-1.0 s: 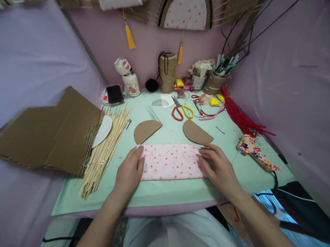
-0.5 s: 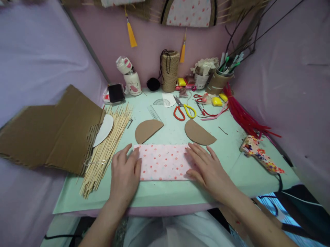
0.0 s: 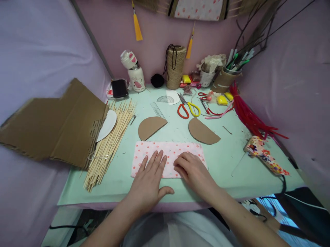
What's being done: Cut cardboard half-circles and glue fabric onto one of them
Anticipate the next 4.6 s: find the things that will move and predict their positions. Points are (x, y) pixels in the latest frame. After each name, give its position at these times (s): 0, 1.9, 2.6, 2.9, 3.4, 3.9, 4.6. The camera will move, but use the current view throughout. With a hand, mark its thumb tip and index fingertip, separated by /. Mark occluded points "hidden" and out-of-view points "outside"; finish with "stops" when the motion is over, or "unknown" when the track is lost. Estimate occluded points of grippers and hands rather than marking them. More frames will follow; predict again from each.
pink polka-dot fabric: (170, 160) outside (149, 165) (147, 156) (174, 150) (176, 158) (176, 160)
left hand: (174, 189)/(168, 157) outside (164, 144)/(158, 149) (158, 141)/(151, 146) (153, 171)/(155, 167) (146, 151)/(145, 145) (148, 157)/(147, 146)
right hand: (176, 165)/(175, 169) (292, 224)/(264, 185) (189, 135)/(187, 138) (182, 131)/(182, 128) (211, 157)/(208, 153) (204, 149)/(206, 145) (208, 155)/(211, 148)

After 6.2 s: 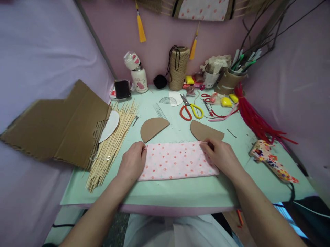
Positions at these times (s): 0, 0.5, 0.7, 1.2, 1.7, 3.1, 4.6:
pink polka-dot fabric: (176, 161) (179, 160) (176, 160) (177, 162) (177, 162) (177, 170) (172, 160)
left hand: (145, 148)/(145, 152) (153, 154)/(156, 147) (172, 161)/(177, 156) (171, 170)/(159, 150) (151, 159)/(143, 144) (138, 174)/(141, 177) (167, 161)/(168, 150)
right hand: (203, 143)/(203, 148) (204, 150)/(203, 146) (183, 162)/(174, 158) (188, 169)/(196, 148) (194, 166)/(203, 146) (203, 149)/(204, 150) (176, 159)/(173, 147)

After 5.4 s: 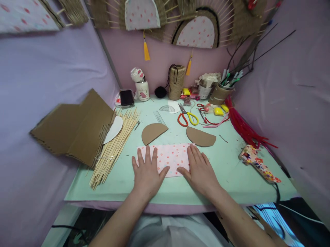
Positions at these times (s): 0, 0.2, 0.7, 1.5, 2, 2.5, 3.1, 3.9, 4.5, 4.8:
brown cardboard half-circle: (153, 132) (153, 132) (155, 131) (188, 160) (187, 159) stops
right hand: (179, 166)/(188, 148) (179, 166)/(188, 148) (183, 165)/(191, 146) (219, 158)/(213, 156) (215, 158)/(211, 156) (215, 159)/(210, 157) (213, 159)/(209, 157) (206, 161)/(204, 157) stops

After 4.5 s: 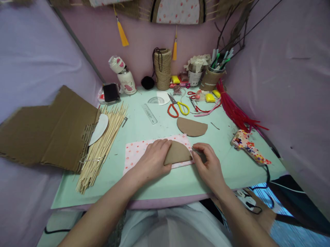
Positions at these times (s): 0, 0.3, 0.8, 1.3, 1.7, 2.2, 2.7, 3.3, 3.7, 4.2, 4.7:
left hand: (169, 162)/(175, 145) (168, 162)/(175, 146) (169, 162)/(175, 146) (169, 162)/(174, 145) (170, 164)/(170, 140) (151, 170)/(159, 163) (153, 170)/(160, 163) (152, 170)/(160, 163) (152, 170)/(160, 163) (153, 170)/(161, 163) (155, 172)/(162, 164)
right hand: (194, 152)/(193, 149) (195, 152)/(193, 149) (200, 151)/(199, 148) (192, 154)/(188, 149) (177, 162)/(169, 155) (176, 161)/(170, 156) (177, 161)/(172, 154) (194, 156)/(185, 149) (191, 157)/(184, 153) (191, 157)/(183, 153) (183, 161)/(176, 154)

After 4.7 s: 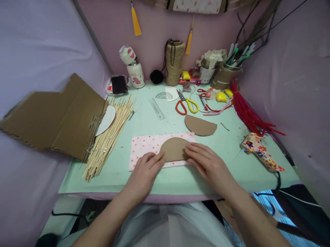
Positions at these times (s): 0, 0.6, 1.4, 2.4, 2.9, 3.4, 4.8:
pink polka-dot fabric: (159, 150) (159, 150) (159, 150) (159, 150) (162, 151) (167, 153) (164, 155)
brown cardboard half-circle: (176, 150) (178, 150) (178, 150) (178, 150) (179, 150) (183, 148) (182, 150)
scissors with red and yellow handles: (185, 102) (182, 102) (205, 119) (211, 170) (215, 204) (216, 205) (170, 211)
left hand: (160, 168)/(167, 160) (158, 168)/(167, 160) (158, 167)/(167, 160) (157, 166)/(167, 158) (163, 164)/(166, 159) (169, 168)/(173, 160) (151, 169)/(169, 156)
right hand: (191, 159)/(183, 152) (184, 109)/(190, 105) (203, 134)/(204, 134) unknown

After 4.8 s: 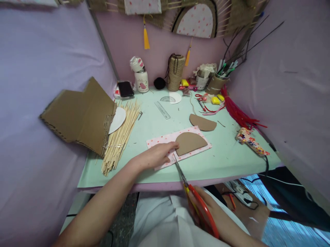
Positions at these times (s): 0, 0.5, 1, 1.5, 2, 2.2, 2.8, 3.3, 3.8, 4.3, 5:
scissors with red and yellow handles: (189, 189) (189, 188) (189, 188) (188, 184) (188, 185) (188, 184) (185, 179) (185, 178) stops
left hand: (165, 159)/(180, 147) (166, 159)/(181, 147) (167, 159)/(180, 146) (167, 159)/(179, 143) (167, 157)/(174, 147) (170, 161)/(169, 161) (168, 159)/(171, 156) (168, 159)/(170, 156) (168, 159)/(170, 155) (168, 159)/(170, 156) (166, 141)/(161, 137)
right hand: (189, 194)/(187, 200) (187, 191)/(188, 200) (188, 190)/(187, 200) (184, 185)/(185, 197) (183, 186)/(183, 196) (183, 186)/(183, 194) (179, 178)/(185, 192) (179, 178)/(186, 192) (176, 175)/(184, 189) (177, 176)/(183, 187) (179, 176)/(185, 188)

